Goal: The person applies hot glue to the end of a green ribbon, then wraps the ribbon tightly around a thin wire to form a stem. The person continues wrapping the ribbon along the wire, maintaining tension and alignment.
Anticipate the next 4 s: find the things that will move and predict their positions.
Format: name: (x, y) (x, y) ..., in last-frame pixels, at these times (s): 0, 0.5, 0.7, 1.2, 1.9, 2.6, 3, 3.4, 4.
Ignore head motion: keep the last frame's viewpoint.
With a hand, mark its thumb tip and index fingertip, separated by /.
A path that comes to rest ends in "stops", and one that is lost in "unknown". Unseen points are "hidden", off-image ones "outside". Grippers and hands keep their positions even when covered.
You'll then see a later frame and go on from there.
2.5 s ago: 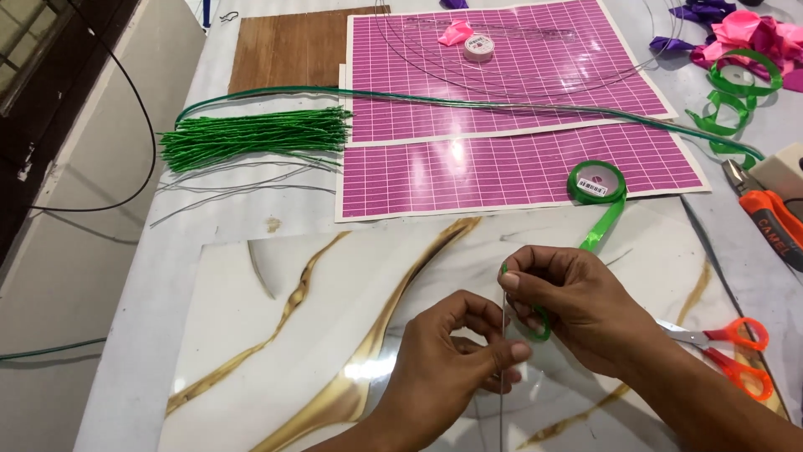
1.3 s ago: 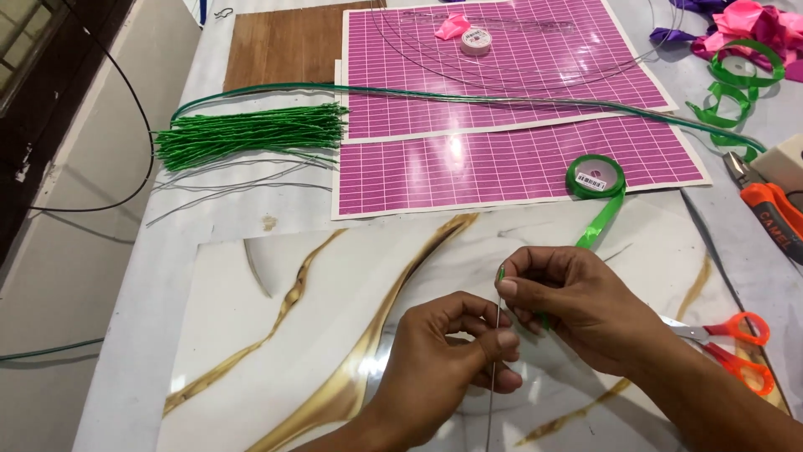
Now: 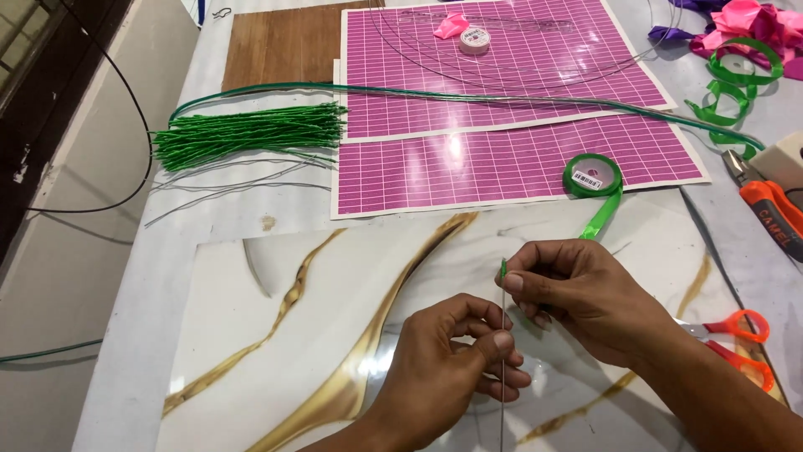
thin metal wire: (503, 345) (509, 347) (506, 347) (505, 348) (507, 348) (504, 355) (497, 357) (484, 357) (485, 357)
green satin ribbon with its roll: (598, 222) (597, 225) (596, 225) (596, 227) (598, 226) (591, 231) (586, 234) stops
left hand: (509, 335)/(510, 334) (512, 332)/(518, 334) (530, 351)/(517, 341) (516, 338)/(519, 348) (520, 347)/(526, 349) (491, 287)/(485, 285) (486, 286)/(486, 302) (485, 297)/(486, 316) (486, 289)/(483, 303)
right hand: (507, 281)/(508, 284) (505, 285)/(506, 297) (497, 286)/(504, 299) (504, 291)/(492, 297) (507, 289)/(503, 294) (492, 306)/(496, 317) (483, 319)/(488, 329) stops

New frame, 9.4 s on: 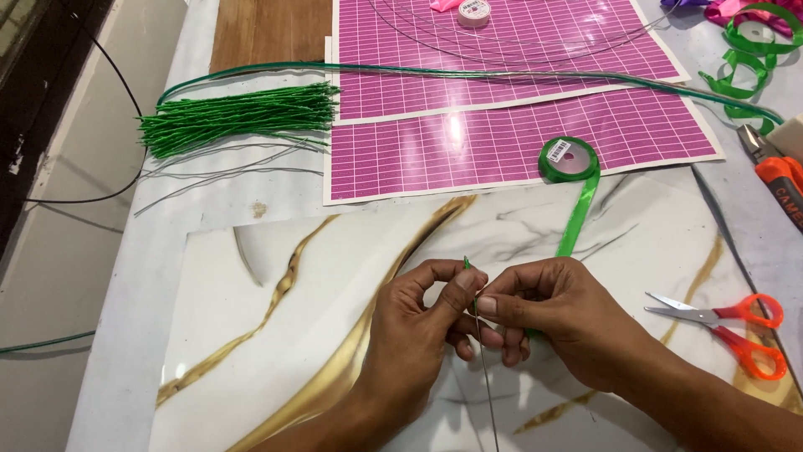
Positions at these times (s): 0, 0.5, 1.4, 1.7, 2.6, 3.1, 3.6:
left hand: (478, 273)/(483, 290) (490, 282)/(482, 291) (484, 279)/(483, 292) (476, 277)/(495, 293) (474, 275)/(500, 282) (481, 279)/(481, 291) (483, 283)/(486, 280)
right hand: (476, 306)/(474, 319) (480, 303)/(477, 314) (478, 306)/(476, 323) (478, 311)/(479, 327) (472, 310)/(495, 332) (477, 305)/(472, 318) (478, 304)/(477, 316)

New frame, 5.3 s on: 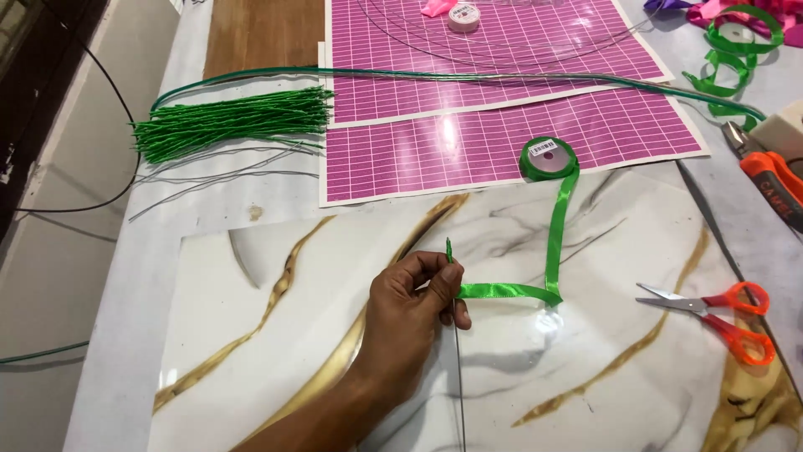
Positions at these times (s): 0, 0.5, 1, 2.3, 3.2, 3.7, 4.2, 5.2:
thin metal wire: (457, 342) (452, 333) (451, 330) (447, 331) (437, 325) (438, 325) (437, 322) (446, 317)
green satin ribbon with its roll: (556, 239) (552, 228) (554, 226) (542, 266) (548, 229) (541, 227) (542, 226) (559, 194)
left hand: (458, 264)/(459, 277) (453, 259)/(456, 273) (451, 260)/(457, 271) (441, 252)/(445, 261) (427, 244)/(433, 256) (425, 239)/(432, 250) (422, 238)/(431, 250) (441, 246)/(441, 254)

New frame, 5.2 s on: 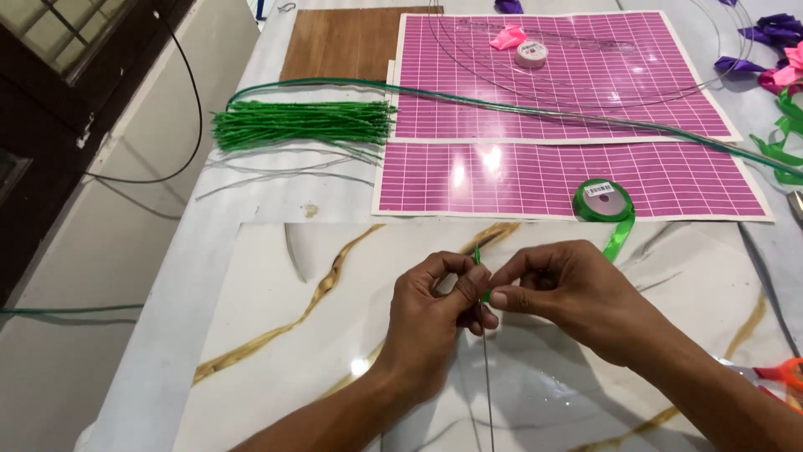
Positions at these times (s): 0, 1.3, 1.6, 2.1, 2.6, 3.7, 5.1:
thin metal wire: (484, 342) (496, 337) (502, 338) (509, 349) (508, 350) stops
left hand: (488, 271)/(487, 278) (496, 282)/(505, 308) (510, 287)/(494, 285) (506, 291)/(510, 297) (514, 296)/(489, 286) (512, 297)/(497, 295) (497, 293)/(509, 302)
right hand: (486, 299)/(482, 306) (492, 323)/(493, 335) (494, 314)/(500, 334) (504, 328)/(509, 345) (496, 324)/(508, 344) (496, 332)/(510, 351) (502, 333)/(508, 353)

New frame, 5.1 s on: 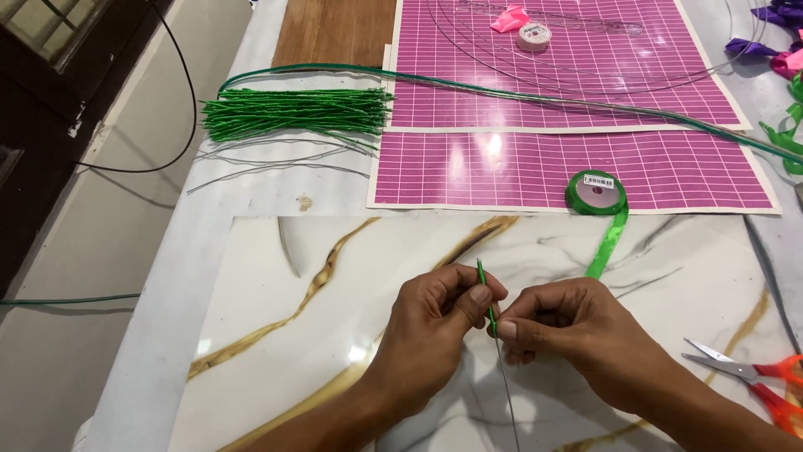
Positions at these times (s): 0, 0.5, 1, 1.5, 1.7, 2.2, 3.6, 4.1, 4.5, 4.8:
green satin ribbon with its roll: (607, 245) (608, 244) (605, 245) (604, 243) (602, 243) (603, 239) (688, 242) (700, 258) stops
left hand: (491, 289)/(504, 297) (506, 292)/(494, 300) (494, 286)/(503, 297) (510, 294)/(502, 313) (496, 291)/(494, 306) (505, 299)/(500, 315) (507, 291)/(502, 309) (503, 289)/(496, 301) (500, 282)/(500, 280) (507, 287)/(494, 296)
right hand: (497, 328)/(502, 348) (499, 318)/(497, 333) (502, 321)/(503, 344) (500, 312)/(491, 334) (501, 312)/(497, 332) (508, 312)/(516, 334) (508, 311)/(505, 313) (500, 309)/(496, 323) (499, 307)/(498, 322) (499, 311)/(501, 332)

